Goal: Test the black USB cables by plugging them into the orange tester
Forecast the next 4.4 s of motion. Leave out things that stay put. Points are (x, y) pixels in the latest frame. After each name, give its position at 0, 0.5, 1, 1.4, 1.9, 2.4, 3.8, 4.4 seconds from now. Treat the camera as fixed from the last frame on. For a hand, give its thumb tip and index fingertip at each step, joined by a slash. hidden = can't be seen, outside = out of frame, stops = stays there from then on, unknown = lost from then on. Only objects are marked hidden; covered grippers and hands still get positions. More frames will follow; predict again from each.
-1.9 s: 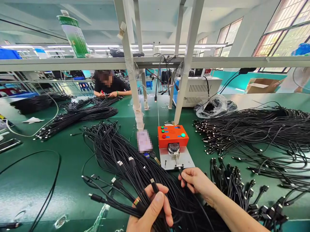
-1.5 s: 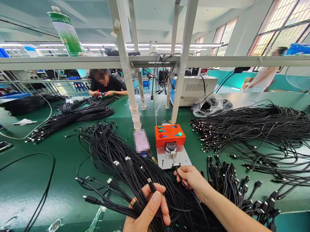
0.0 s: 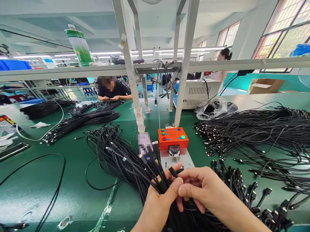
bunch of black USB cables: (160, 184) (136, 182) (134, 184) (129, 184) (128, 190) (129, 189) (137, 192) (121, 182)
black USB cable: (186, 190) (198, 192) (197, 195) (203, 182) (196, 191) (196, 196) (215, 181) hidden
left hand: (182, 179)/(180, 167) (146, 169)/(154, 165) (145, 173)/(156, 171) (142, 175)/(151, 175) (141, 179)/(151, 179) (140, 179)/(151, 179) (161, 188)/(160, 187) (136, 168)/(143, 161)
right hand: (179, 188)/(174, 188) (186, 178)/(185, 185) (178, 177)/(179, 181) (196, 168)/(193, 167) (184, 178)/(187, 185) (179, 175)/(182, 182) (198, 170)/(204, 177) (193, 159)/(191, 161)

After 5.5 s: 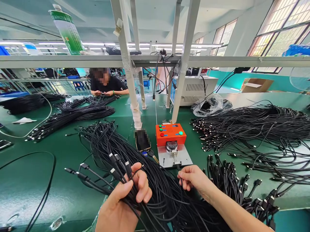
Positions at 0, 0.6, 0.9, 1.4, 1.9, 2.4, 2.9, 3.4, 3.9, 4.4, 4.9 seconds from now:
bunch of black USB cables: (124, 187) (128, 189) (131, 183) (139, 190) (128, 190) (126, 191) (129, 191) (142, 189) (145, 192) (134, 196) (135, 197)
black USB cable: (192, 191) (191, 191) (200, 189) hidden hidden hidden hidden hidden hidden hidden hidden
black USB cable: hidden hidden hidden (189, 179) (190, 191) (190, 189) (189, 189) (218, 177) hidden hidden hidden
black USB cable: hidden hidden hidden hidden hidden hidden hidden hidden (200, 183) (192, 187) (191, 187)
left hand: (134, 181)/(142, 165) (147, 176)/(143, 165) (149, 174)/(153, 167) (164, 180)/(163, 172) (140, 172)/(150, 172) (137, 173)/(145, 164) (148, 175)/(148, 163) (167, 178)/(170, 178) (166, 183)/(169, 176) (155, 194)/(157, 182) (155, 200)/(154, 184)
right hand: (178, 172)/(179, 179) (177, 172)/(179, 179) (191, 174)/(197, 182) (188, 153)/(181, 161) (180, 174)/(180, 181) (178, 170)/(178, 174) (178, 169)/(177, 174) (207, 161)/(213, 171) (191, 162)/(191, 169) (179, 172)/(181, 176) (176, 168)/(179, 173)

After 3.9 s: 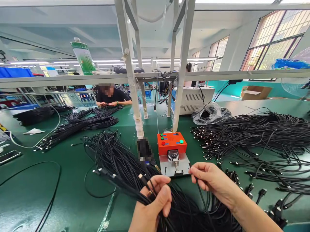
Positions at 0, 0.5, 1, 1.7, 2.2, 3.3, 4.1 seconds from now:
bunch of black USB cables: (148, 197) (138, 200) (139, 201) (141, 194) (150, 195) (140, 197) (147, 200)
black USB cable: (200, 190) (195, 197) (193, 197) (193, 196) (220, 185) hidden hidden
black USB cable: hidden hidden hidden hidden hidden (192, 200) (186, 197)
left hand: (167, 188)/(170, 182) (158, 199)/(159, 187) (157, 203)/(156, 190) (161, 186)/(161, 174) (173, 191)/(171, 189) (150, 182)/(159, 180) (168, 192)/(169, 193)
right hand: (191, 169)/(191, 176) (181, 180)/(183, 185) (178, 177)/(181, 182) (178, 176)/(181, 182) (207, 168)/(213, 174) (180, 179)/(181, 186) (179, 176)/(180, 183)

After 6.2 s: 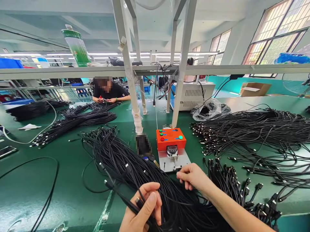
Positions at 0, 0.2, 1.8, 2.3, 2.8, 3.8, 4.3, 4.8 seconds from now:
bunch of black USB cables: (137, 208) (136, 208) (146, 207) (158, 210) (146, 208) (146, 206) (148, 199) (158, 199)
black USB cable: hidden hidden (191, 191) (209, 180) (195, 163) stops
left hand: (156, 194)/(159, 188) (154, 193)/(157, 190) (166, 198)/(165, 191) (187, 217)/(186, 204) (166, 199)/(171, 200) (168, 198)/(168, 196) (168, 191)/(170, 185) (183, 198)/(169, 173)
right hand: (177, 175)/(180, 182) (180, 177)/(185, 185) (178, 171)/(178, 178) (204, 163)/(204, 171) (182, 177)/(184, 186) (176, 171)/(178, 180) (186, 175)/(190, 184) (177, 174)/(178, 184)

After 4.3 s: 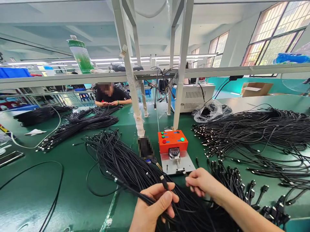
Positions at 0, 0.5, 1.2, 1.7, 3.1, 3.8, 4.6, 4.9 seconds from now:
bunch of black USB cables: (153, 201) (163, 201) (123, 189) (112, 187) (164, 199) (142, 197) (146, 204) (148, 200)
black USB cable: hidden (187, 190) (194, 196) (194, 197) hidden hidden hidden hidden
black USB cable: hidden hidden hidden hidden (204, 183) (196, 193) stops
left hand: (171, 192)/(173, 187) (187, 200)/(173, 175) (124, 176)/(128, 167) (124, 174)/(122, 164) (177, 199)/(180, 194) (155, 189)/(162, 183) (158, 198)/(164, 206) (162, 195)/(168, 202)
right hand: (189, 177)/(193, 186) (180, 176)/(182, 186) (182, 178)/(184, 186) (181, 177)/(183, 184) (194, 160)/(191, 165) (181, 175)/(183, 183) stops

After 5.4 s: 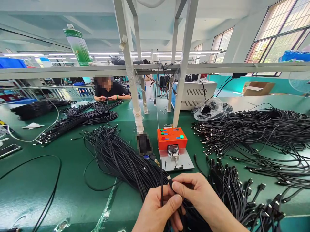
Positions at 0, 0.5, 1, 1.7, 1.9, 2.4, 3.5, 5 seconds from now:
black USB cable: (178, 201) (194, 197) (192, 190) (192, 190) (194, 192) hidden hidden hidden
black USB cable: hidden (129, 199) (129, 202) (145, 200) (149, 197) (190, 201) (189, 190) (191, 192)
left hand: (182, 195)/(184, 212) (133, 175)/(147, 182) (134, 178)/(150, 194) (144, 181)/(152, 186) (152, 182)/(160, 188) (193, 192)/(200, 206) (163, 210)/(173, 207) unknown
right hand: (172, 186)/(174, 199) (183, 174)/(185, 181) (179, 171)/(180, 178) (178, 170)/(179, 177) (183, 173)/(186, 181) (180, 172)/(180, 182) (179, 172)/(179, 178) (184, 171)/(183, 177)

